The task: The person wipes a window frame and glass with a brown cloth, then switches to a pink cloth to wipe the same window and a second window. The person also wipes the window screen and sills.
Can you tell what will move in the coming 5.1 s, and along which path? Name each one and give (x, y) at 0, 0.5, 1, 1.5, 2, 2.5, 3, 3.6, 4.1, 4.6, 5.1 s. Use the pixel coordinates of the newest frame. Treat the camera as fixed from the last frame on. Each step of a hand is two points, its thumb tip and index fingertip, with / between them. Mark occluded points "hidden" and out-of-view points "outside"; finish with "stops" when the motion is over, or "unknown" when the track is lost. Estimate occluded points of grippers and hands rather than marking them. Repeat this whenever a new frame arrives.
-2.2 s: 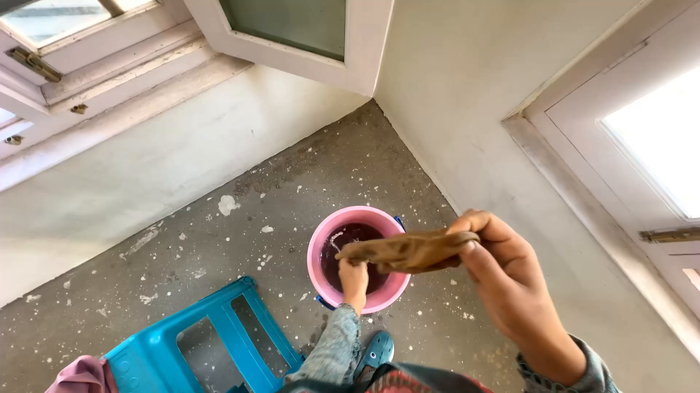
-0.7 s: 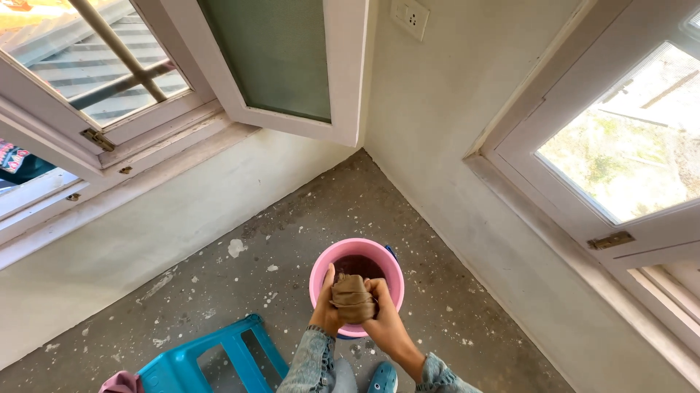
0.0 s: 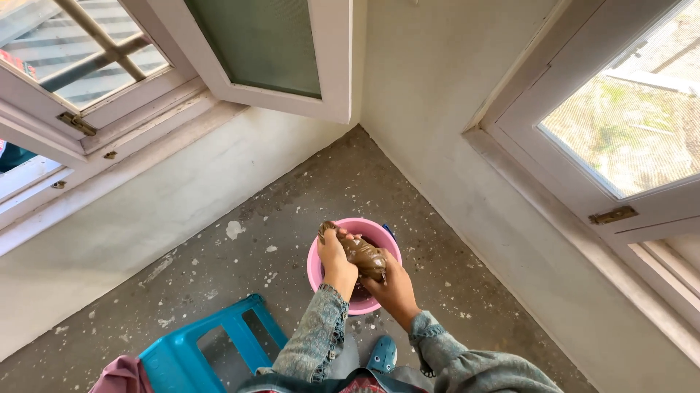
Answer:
brown cloth: (361, 255) (352, 255) (342, 252) (357, 251) (347, 272) (365, 254) (361, 269) (370, 240) (471, 250) (607, 375) outside
left hand: (333, 230)/(336, 228) (338, 215)/(344, 203) (309, 229)/(313, 233) (330, 200)/(342, 213) (306, 214)/(324, 223) (353, 259)/(352, 229) (391, 307)/(396, 296) (364, 249)/(362, 254) (488, 249)/(495, 239) (607, 300)/(613, 283) outside
right hand: (361, 279)/(366, 252) (355, 264)/(358, 277) (350, 285)/(353, 252) (340, 271)/(342, 260) (341, 320)/(349, 241) (381, 222)/(373, 219) (341, 249)/(332, 249) (371, 213)/(365, 236) (482, 280)/(495, 256) outside outside

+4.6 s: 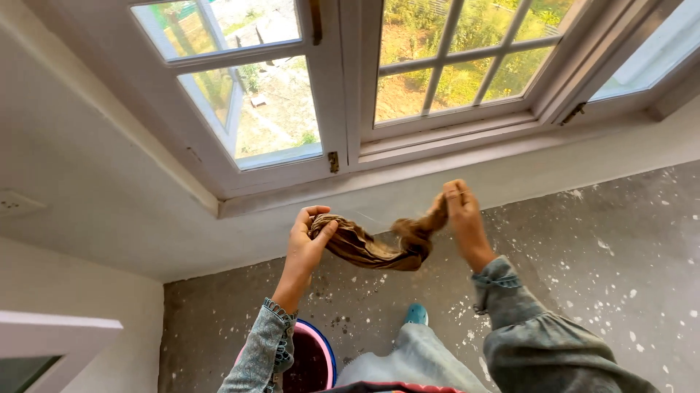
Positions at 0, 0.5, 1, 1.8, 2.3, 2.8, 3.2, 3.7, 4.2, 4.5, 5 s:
brown cloth: (383, 249) (413, 194) (444, 145) (401, 163) (417, 168) (389, 171) (387, 153) (454, 154) (472, 147) (508, 144) (526, 129)
left hand: (335, 221)/(328, 208) (411, 179)/(398, 172) (424, 151)/(423, 152) (361, 156)/(368, 175) (376, 161)/(385, 169) (344, 162)/(354, 172) (347, 166)/(355, 176) (377, 142)/(387, 154) (446, 114)/(453, 126) (463, 108)/(472, 121) (448, 115)/(457, 125)
right hand: (447, 185)/(437, 195) (442, 173)/(434, 181) (446, 144)/(452, 157) (369, 161)/(365, 147) (415, 147)/(417, 139) (394, 148)/(390, 138) (362, 155)/(355, 144) (470, 126)/(474, 122) (465, 136)/(464, 127) (517, 114)/(523, 111) (496, 121)/(504, 125)

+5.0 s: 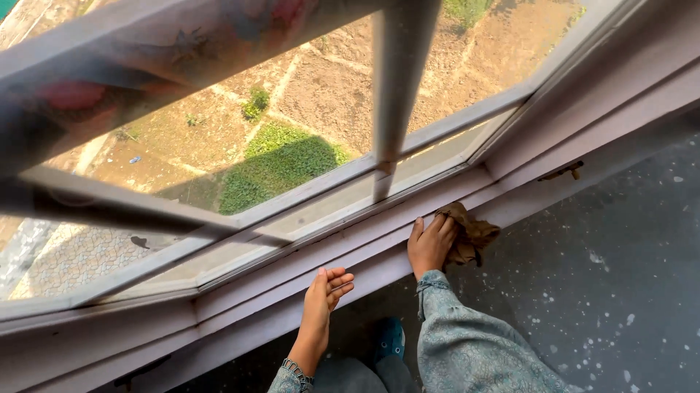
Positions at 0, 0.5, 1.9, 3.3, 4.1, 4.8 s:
brown cloth: (466, 233) (346, 305) outside (72, 342) (189, 372) hidden
left hand: (319, 271)/(344, 272) (206, 370)/(240, 359) outside outside outside outside/(12, 307)
right hand: (419, 219)/(434, 219) (286, 310)/(300, 298) outside (58, 369)/(44, 370) (195, 355)/(189, 302) unknown

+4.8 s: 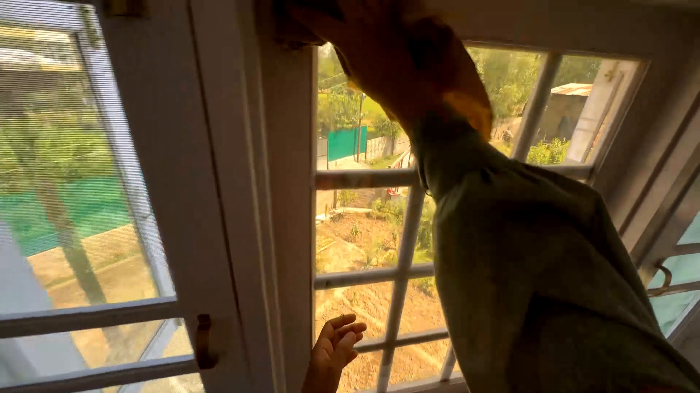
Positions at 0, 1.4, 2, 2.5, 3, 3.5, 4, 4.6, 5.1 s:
brown cloth: (427, 60) (525, 152) (513, 160) (333, 221) (348, 220) (362, 219) (480, 286) (457, 290) (458, 372)
left hand: (349, 337)/(353, 320) (402, 323)/(407, 316) (347, 341)/(354, 333) (321, 345)/(330, 338) (311, 359)/(322, 349) (336, 354)/(347, 348) (340, 359)/(350, 356) (347, 358)/(348, 346) outside/(330, 382)
right hand: (308, 18)/outside (480, 125)/(464, 119) (488, 157)/(507, 146) (311, 220)/(301, 196) unknown

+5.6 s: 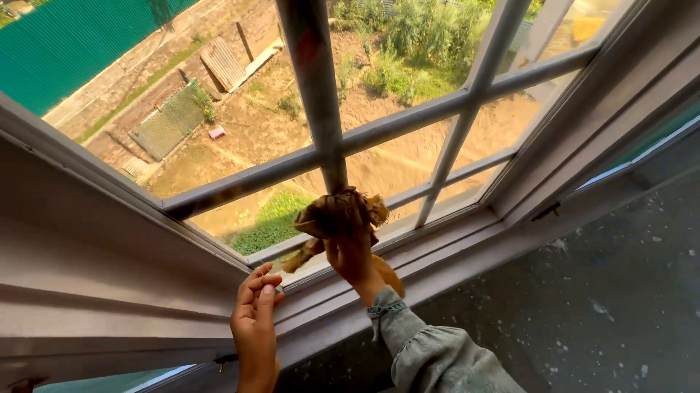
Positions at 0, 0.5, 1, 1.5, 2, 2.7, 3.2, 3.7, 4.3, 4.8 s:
brown cloth: (339, 221) (405, 232) (289, 271) (143, 334) outside outside outside outside outside outside
left hand: (270, 289)/(280, 281) (240, 345)/(253, 332) (208, 370)/(225, 355) outside outside outside outside outside outside outside
right hand: (328, 230)/(319, 216) (419, 224)/(414, 221) (301, 258)/(295, 259) outside/(146, 340) outside outside outside outside outside outside

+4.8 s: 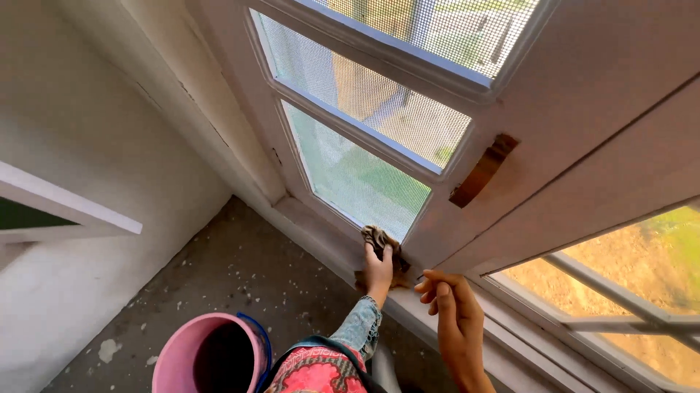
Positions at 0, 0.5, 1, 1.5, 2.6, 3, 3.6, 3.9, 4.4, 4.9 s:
brown cloth: (385, 253) (407, 310) (458, 346) (458, 289) (499, 274) (508, 288) (531, 313) (508, 279) (505, 223) (518, 201)
left hand: (386, 247)/(376, 238) (380, 283)/(402, 281) (390, 262)/(388, 261) outside unknown
right hand: (442, 288)/(425, 277) (406, 310)/(413, 278) (469, 339)/(466, 311) (476, 296)/(474, 267) (507, 295)/(503, 261) (521, 302)/(516, 270) (582, 289)/(586, 235) (560, 256)/(563, 203) (544, 218)/(541, 159) (547, 193)/(532, 139)

